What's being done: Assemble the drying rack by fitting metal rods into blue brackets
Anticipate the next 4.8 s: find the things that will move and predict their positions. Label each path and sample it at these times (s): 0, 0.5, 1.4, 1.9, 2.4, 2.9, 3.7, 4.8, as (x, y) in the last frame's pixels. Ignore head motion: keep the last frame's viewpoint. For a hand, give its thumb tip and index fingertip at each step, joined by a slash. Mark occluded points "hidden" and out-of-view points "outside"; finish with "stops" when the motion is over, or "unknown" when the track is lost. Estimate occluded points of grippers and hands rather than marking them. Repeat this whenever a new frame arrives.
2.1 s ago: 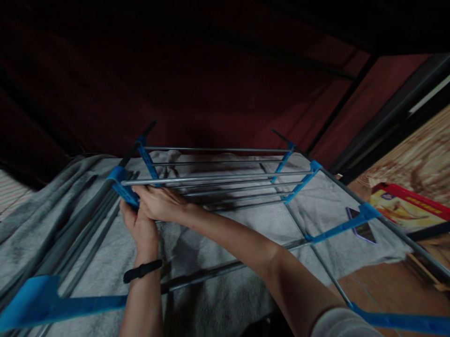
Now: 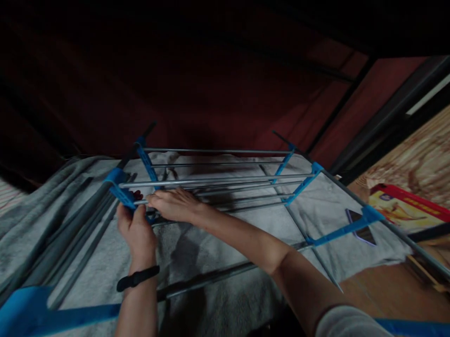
silver metal rod: (221, 192) (219, 194) (227, 193) (245, 188) (244, 194) stops
silver metal rod: (221, 180) (221, 180) (221, 180) (221, 180) (245, 175) (239, 177) (233, 176) (225, 175)
right hand: (151, 207)/(148, 205) (151, 205)/(151, 204) (230, 208)/(220, 199) (303, 196)/(309, 187) (297, 191)/(298, 180) unknown

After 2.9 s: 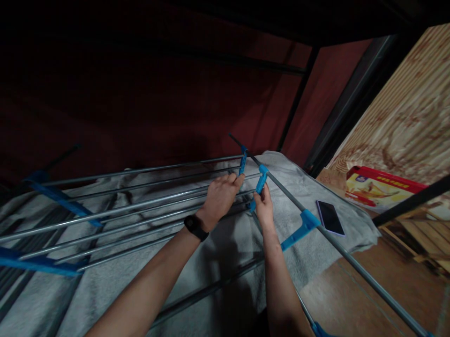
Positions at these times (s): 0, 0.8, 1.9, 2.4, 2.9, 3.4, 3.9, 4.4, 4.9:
silver metal rod: (144, 206) (138, 206) (128, 207) (127, 209) (122, 207) (121, 211) stops
left hand: (236, 186)/(243, 180) (233, 189)/(240, 181) (229, 188)/(237, 180) (229, 190)/(238, 181) (227, 189)/(238, 179) (226, 192)/(236, 182) stops

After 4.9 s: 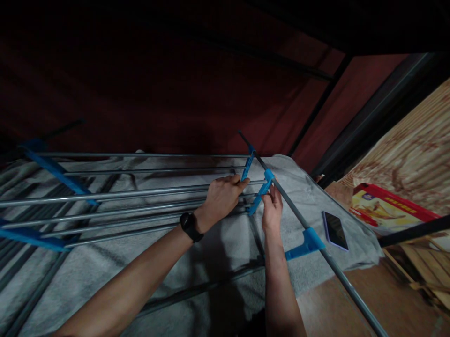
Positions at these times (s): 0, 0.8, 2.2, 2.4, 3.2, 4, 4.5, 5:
silver metal rod: (155, 216) (155, 216) (155, 216) (135, 212) (139, 210) (133, 212) stops
silver metal rod: (141, 193) (139, 193) (127, 195) (120, 197) stops
left hand: (236, 189)/(248, 182) (237, 190)/(249, 181) (242, 189)/(252, 182) (246, 206)/(255, 198) (251, 198)/(250, 199) (255, 197)/(252, 199) stops
right hand: (264, 195)/(270, 179) (264, 195)/(270, 178) (262, 199)/(266, 181) (264, 200)/(263, 186) (259, 201)/(260, 186) (260, 199)/(256, 187) stops

